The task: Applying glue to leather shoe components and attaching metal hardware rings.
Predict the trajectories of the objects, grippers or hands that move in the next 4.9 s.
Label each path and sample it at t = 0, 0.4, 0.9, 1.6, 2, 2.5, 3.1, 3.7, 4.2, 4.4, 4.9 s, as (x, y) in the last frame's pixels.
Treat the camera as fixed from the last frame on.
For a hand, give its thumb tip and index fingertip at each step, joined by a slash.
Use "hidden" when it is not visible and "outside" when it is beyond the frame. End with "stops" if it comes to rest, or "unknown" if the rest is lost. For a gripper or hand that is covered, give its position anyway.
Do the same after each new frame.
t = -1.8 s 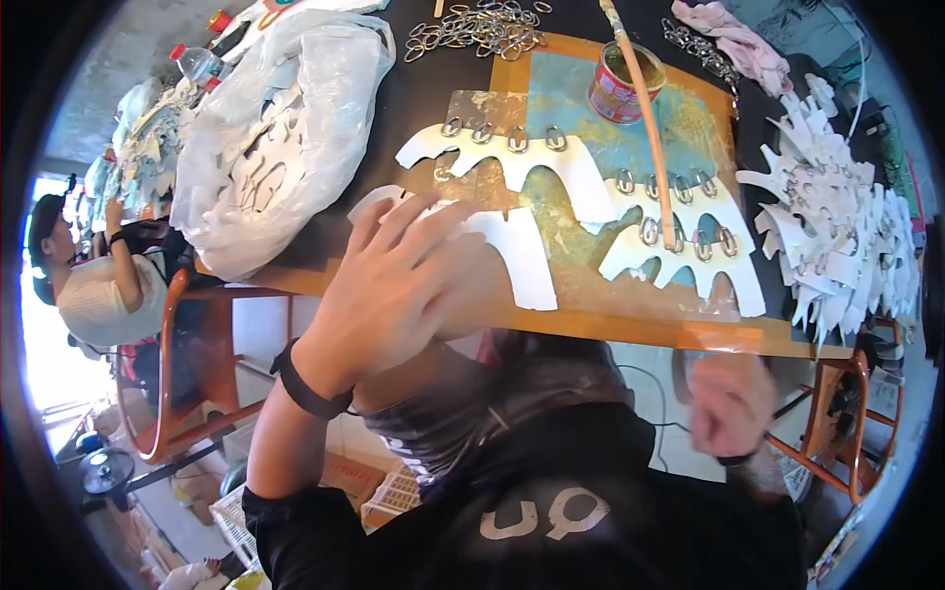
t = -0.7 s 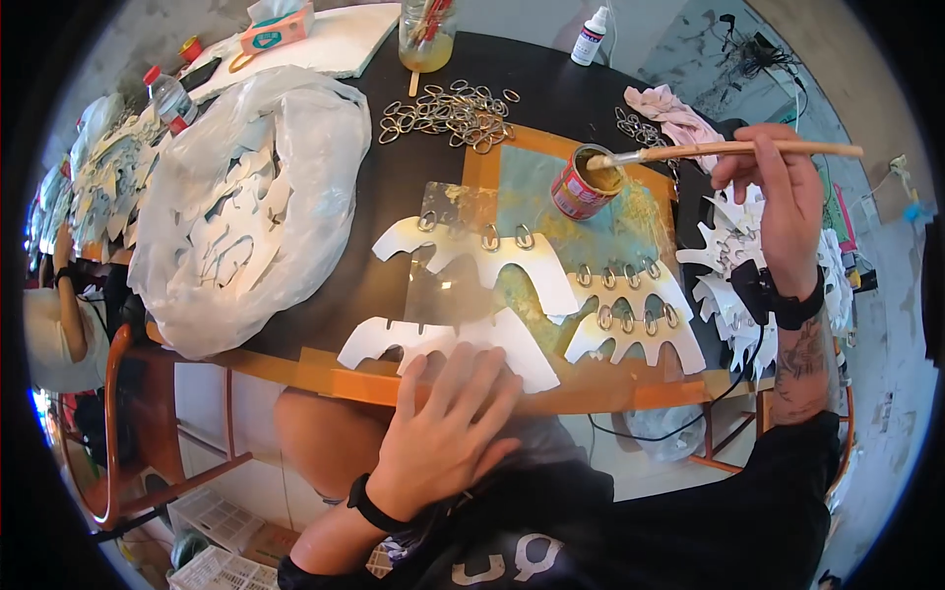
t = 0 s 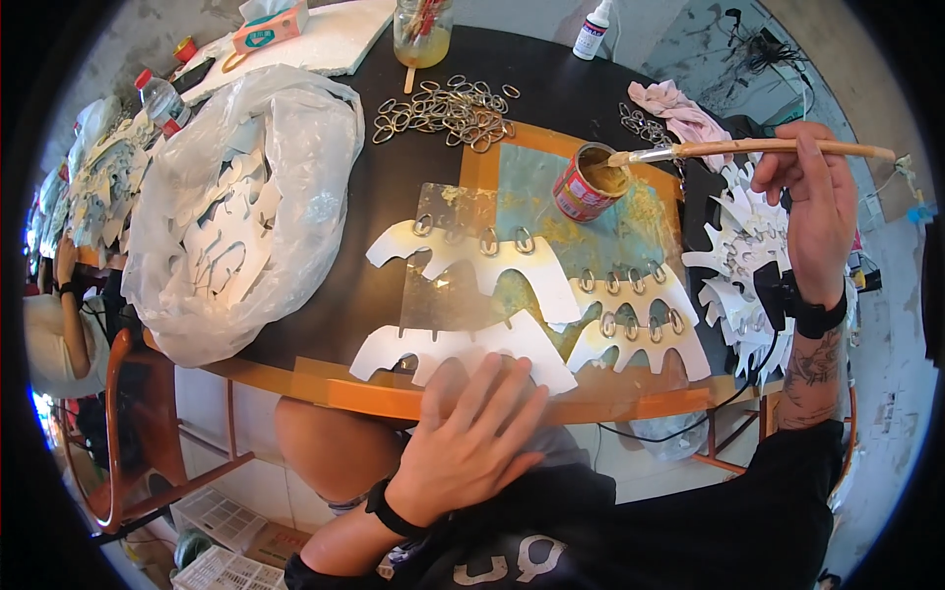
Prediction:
wooden-handled glue brush: (750, 146) (744, 141) (800, 184) (702, 291) (532, 356) (515, 346) (503, 348) (507, 362) (536, 359) (520, 369) (555, 353)
left hand: (533, 455)/(536, 391) (518, 439)/(511, 372) (482, 425)/(454, 364) (443, 427)/(401, 372) (495, 455)/(461, 391) (505, 457)/(467, 394) stops
right hand: (801, 136)/(770, 130) (785, 130)/(754, 127) (858, 197)/(824, 172) (816, 320)/(777, 277) (589, 362)/(561, 330) (572, 343)/(551, 323) (551, 349)/(536, 322) (561, 364)/(548, 337) (592, 367)/(575, 338) (580, 368)/(566, 344) (614, 354)/(590, 336)

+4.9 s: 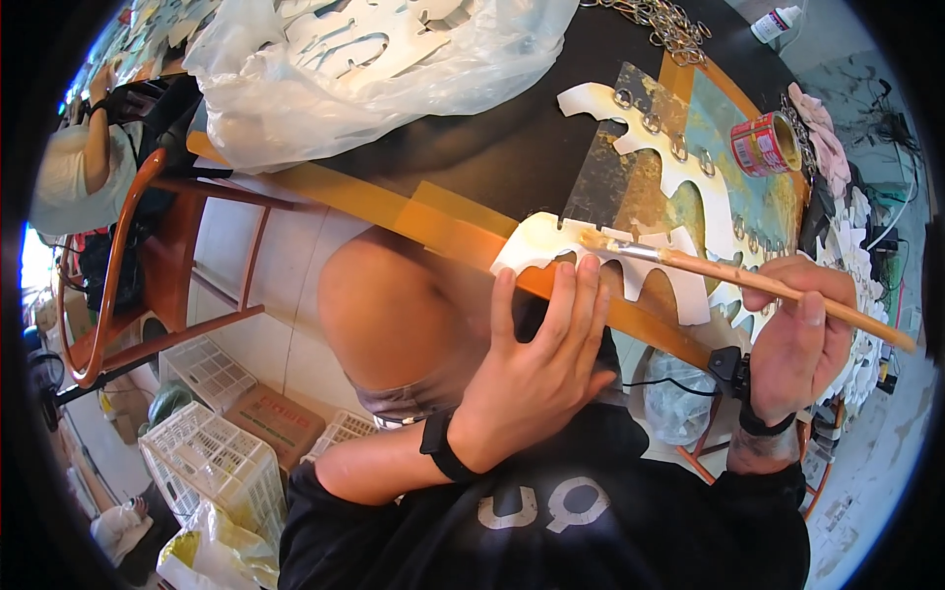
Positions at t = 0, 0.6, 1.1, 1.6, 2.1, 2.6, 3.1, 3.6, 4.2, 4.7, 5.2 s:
wooden-handled glue brush: (747, 279) (882, 227) (875, 221) (904, 266) (901, 305) (804, 288) (737, 293) (710, 290) (747, 293) (741, 305) (769, 291)
white notched leather shoe piece: (613, 248) (604, 252) (606, 253) (606, 251) (598, 248) stops
left hand: (597, 375)/(593, 292) (593, 372)/(584, 291) (589, 370)/(584, 288) (587, 366)/(581, 290) (578, 364)/(573, 290) (602, 374)/(606, 300) (605, 387)/(616, 304) (605, 384)/(620, 306) stops
right hand: (805, 300)/(783, 276) (915, 272)/(903, 245) (903, 243)/(889, 225) (921, 316)/(917, 284) (913, 345)/(911, 316) (860, 365)/(854, 315) (775, 324)/(771, 294) (772, 320)/(764, 296) (799, 315)/(790, 292) (781, 323)/(772, 301) (805, 305)/(795, 292)

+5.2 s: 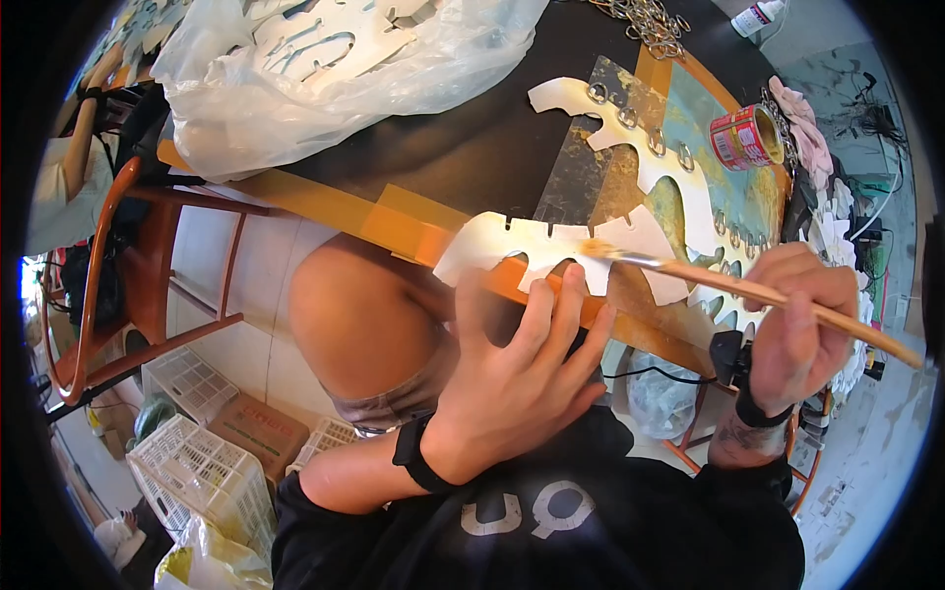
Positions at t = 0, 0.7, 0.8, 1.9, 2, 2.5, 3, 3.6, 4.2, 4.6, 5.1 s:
wooden-handled glue brush: (756, 291) (853, 194) (852, 194) (743, 309) (731, 311) (744, 311) (758, 301) (739, 318) (753, 314) (884, 231) (876, 228)
right hand: (795, 305)/(784, 290) (858, 190)/(844, 179) (856, 188)/(843, 177) (765, 326)/(766, 303) (751, 319)/(752, 301) (766, 333)/(774, 311) (763, 321)/(768, 302) (770, 327)/(773, 313) (780, 328)/(777, 313) (901, 257)/(895, 233) (888, 233)/(879, 219)

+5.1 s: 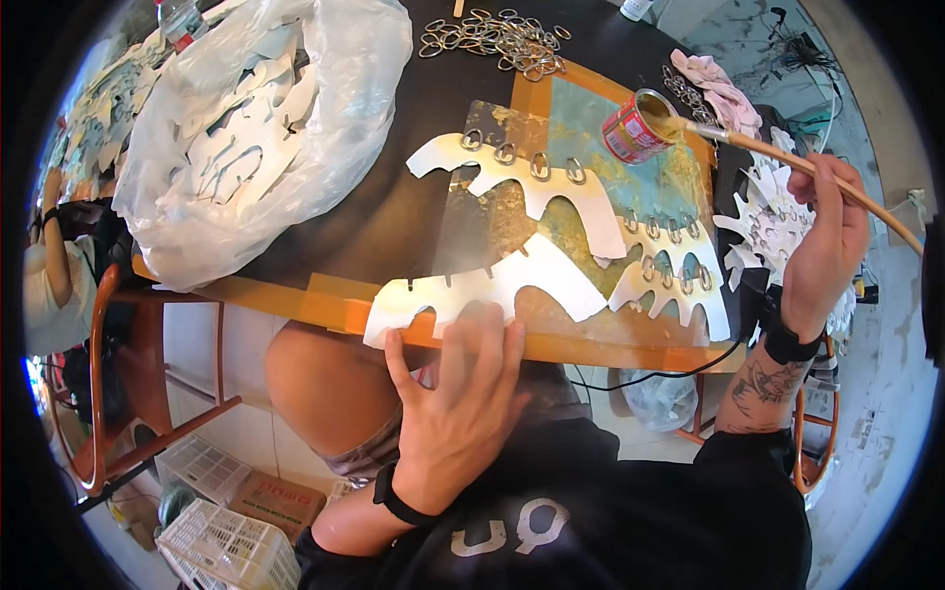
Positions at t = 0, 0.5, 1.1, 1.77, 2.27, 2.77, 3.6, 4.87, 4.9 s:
wooden-handled glue brush: (802, 164) (826, 238) (675, 315) (663, 302) (676, 286) (689, 283) (781, 156) (873, 219) (865, 215)
right hand: (817, 163)/(803, 153) (871, 325)/(862, 260) (694, 322)/(687, 302) (694, 304)/(684, 291) (696, 296)/(692, 275) (707, 300)/(694, 279) (795, 152)/(785, 148) (887, 299)/(890, 248) (880, 297)/(882, 245)

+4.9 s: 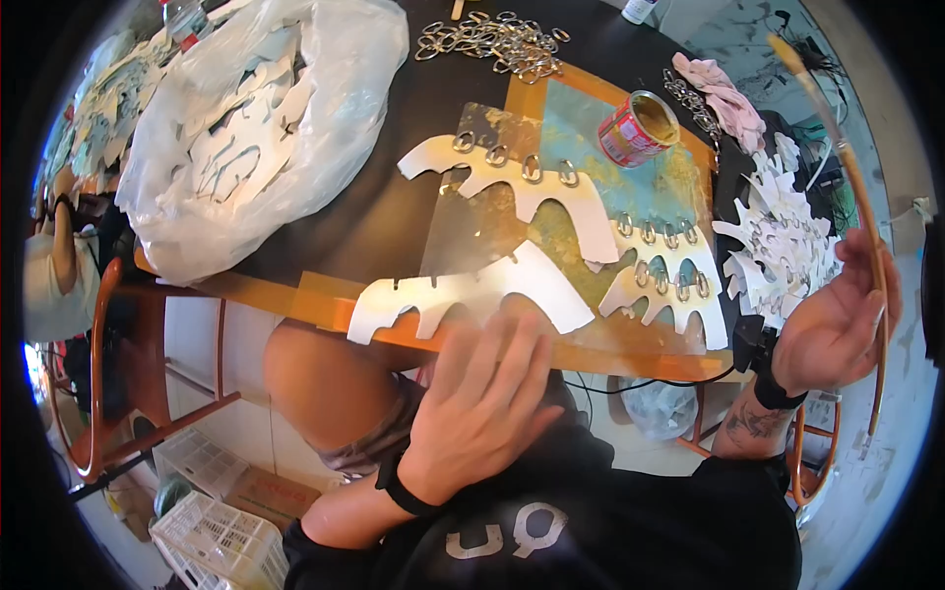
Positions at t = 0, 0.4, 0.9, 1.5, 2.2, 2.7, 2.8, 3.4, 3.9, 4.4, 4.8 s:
wooden-handled glue brush: (868, 221) (660, 284) (649, 285) (647, 298) (683, 291) (651, 323) (667, 306) (677, 292) (677, 300) (694, 266) (677, 276)
left hand: (546, 410)/(539, 343) (562, 404)/(556, 334) (565, 403)/(557, 338) (558, 404)/(563, 335) (558, 405)/(565, 336) (557, 403)/(564, 335) (555, 403)/(563, 335) (553, 401)/(564, 334) (554, 394)/(564, 333) (557, 392)/(564, 330) (579, 384)/(563, 319)
right hand: (882, 306)/(885, 252) (716, 318)/(707, 278) (667, 295)/(674, 275) (668, 304)/(676, 290) (692, 297)/(697, 287) (668, 329)/(678, 311) (676, 311)/(684, 298) (690, 291)/(695, 284) (696, 299)/(698, 291) (716, 285)/(716, 262) (690, 274)/(697, 274)

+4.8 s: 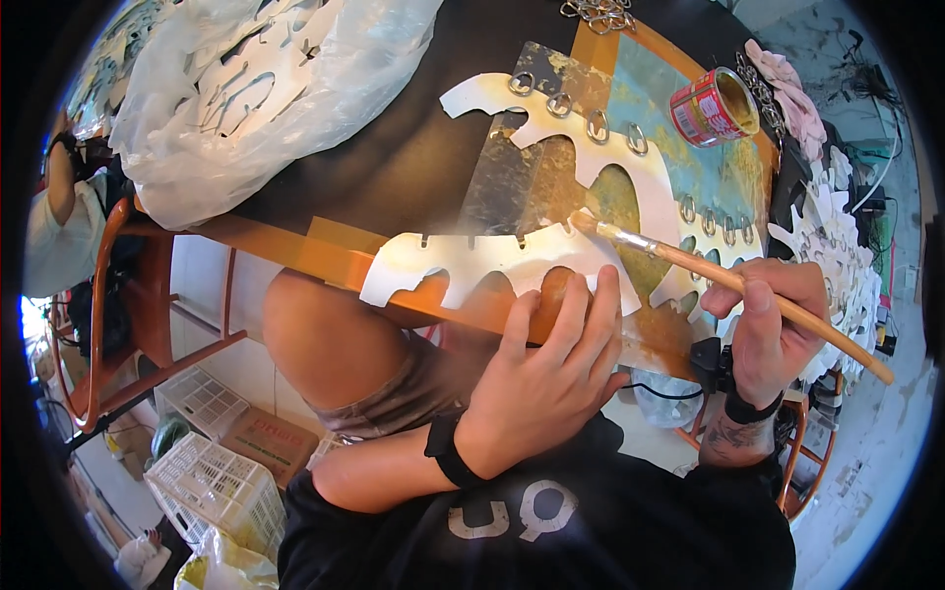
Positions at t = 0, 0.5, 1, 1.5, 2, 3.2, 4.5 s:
wooden-handled glue brush: (741, 283) (748, 283) (748, 282) (761, 289) (770, 286) (776, 306) (793, 438)
white notched leather shoe piece: (503, 254) (504, 254) (504, 254) (507, 252) (506, 255) (507, 261) outside
right hand: (757, 286)/(761, 286) (754, 283)/(757, 286) (757, 274)/(759, 282) (780, 282)/(775, 289) (769, 272)/(766, 281) (782, 347)/(785, 316) (770, 501)/(798, 456)

